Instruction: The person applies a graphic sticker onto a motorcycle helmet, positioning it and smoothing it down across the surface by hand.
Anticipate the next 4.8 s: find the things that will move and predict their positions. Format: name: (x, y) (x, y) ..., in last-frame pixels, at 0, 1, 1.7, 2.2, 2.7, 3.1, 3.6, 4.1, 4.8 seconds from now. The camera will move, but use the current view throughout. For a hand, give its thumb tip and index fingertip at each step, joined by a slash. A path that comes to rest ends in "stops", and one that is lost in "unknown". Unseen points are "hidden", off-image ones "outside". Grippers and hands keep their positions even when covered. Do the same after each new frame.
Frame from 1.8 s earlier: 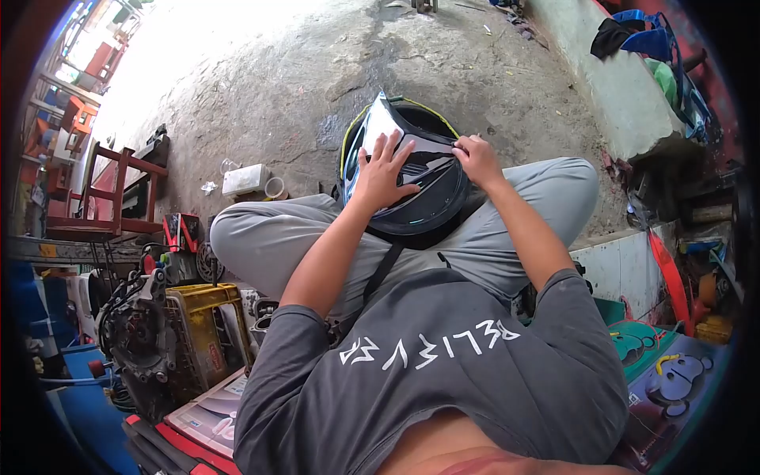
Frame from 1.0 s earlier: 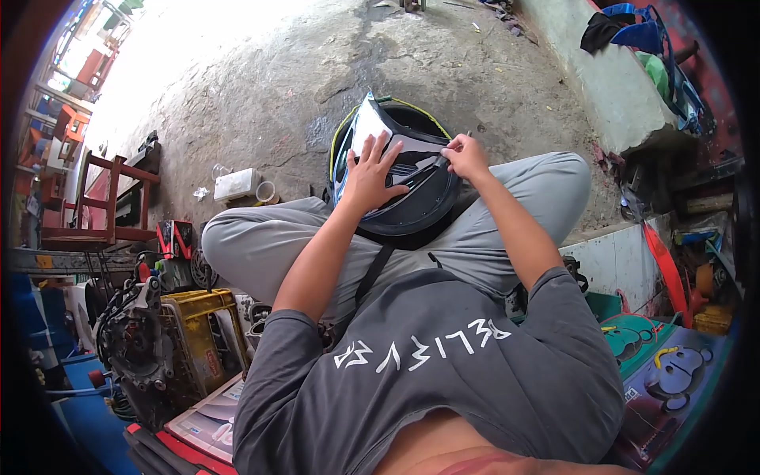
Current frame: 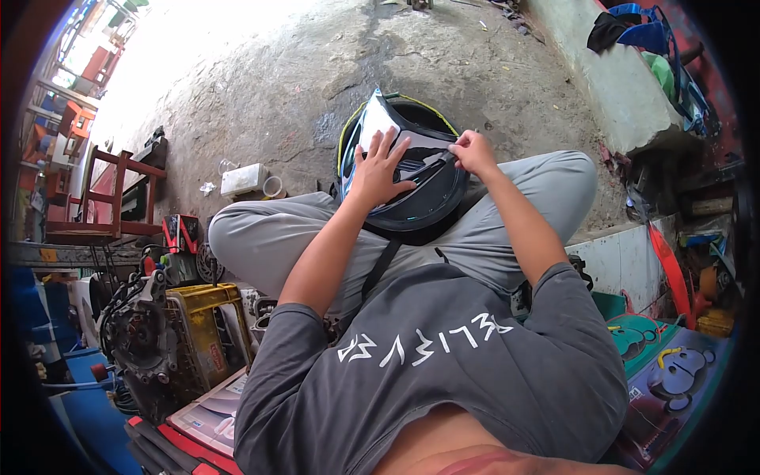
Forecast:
small dark squeegee: (448, 156) (462, 145) (444, 158) (459, 144) (460, 141) (455, 148) (462, 142) (448, 155) (463, 139)
right hand: (452, 143)/(458, 146) (464, 135)/(469, 135) (449, 146)/(453, 144) (462, 134)/(466, 133) (463, 130)/(467, 130) (460, 138)/(462, 136) (465, 133)/(468, 131) (452, 144)/(454, 142) (466, 129)/(472, 130)

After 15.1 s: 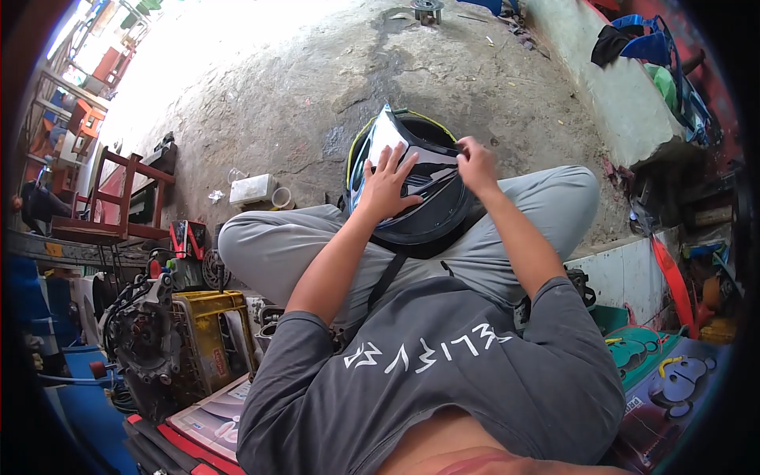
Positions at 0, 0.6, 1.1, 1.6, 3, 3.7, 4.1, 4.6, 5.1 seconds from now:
small dark squeegee: (456, 151) (467, 147) (456, 154) (463, 151) (446, 158) (445, 157) (440, 166) (458, 167) (446, 167)
right hand: (461, 155)/(459, 142) (465, 153)/(465, 141) (456, 159)/(455, 148) (464, 155)/(463, 145) (453, 164)/(449, 160) (452, 164)/(449, 163) (444, 176)/(442, 169) (447, 178)/(457, 163) (437, 184)/(448, 167)

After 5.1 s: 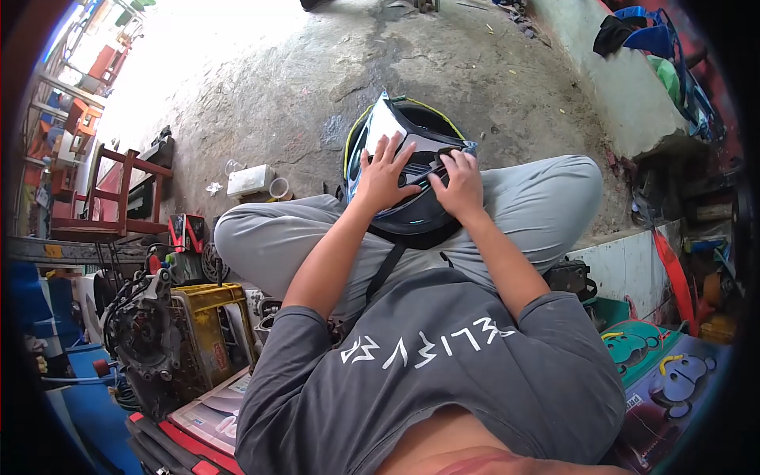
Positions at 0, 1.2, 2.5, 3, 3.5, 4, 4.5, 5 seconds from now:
small dark squeegee: (445, 156) (452, 145) (432, 156) (428, 158) (420, 167) (436, 154) (432, 154) (423, 165)
left hand: (417, 191)/(414, 144) (415, 188)/(400, 145) (394, 195)/(396, 147) stops
right hand: (436, 172)/(447, 155) (437, 164)/(450, 147) (413, 186)/(423, 160) (413, 191)/(420, 166) (408, 201)/(414, 176) (416, 181)/(425, 161) (418, 175)/(425, 159) (411, 184)/(420, 170)

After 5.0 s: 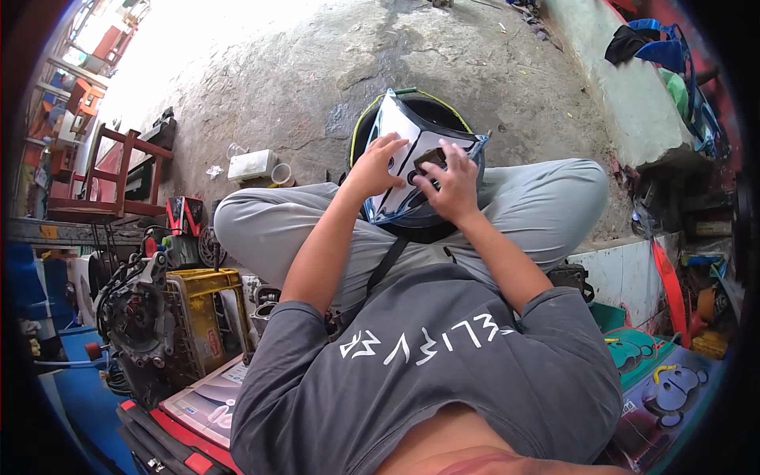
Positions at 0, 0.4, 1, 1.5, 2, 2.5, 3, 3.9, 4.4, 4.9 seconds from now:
small dark squeegee: (432, 158) (445, 143) (443, 145) (433, 158) (435, 156) (444, 152) (429, 164) (435, 156) (428, 165) (433, 156)
right hand: (419, 177)/(429, 163) (427, 163)/(438, 149) (432, 161)/(440, 149) (422, 179)/(426, 165) (425, 177)/(428, 160) (433, 163)/(437, 149) (423, 177)/(424, 167) (432, 166)/(430, 155) (424, 176)/(421, 163) (431, 169)/(427, 157)

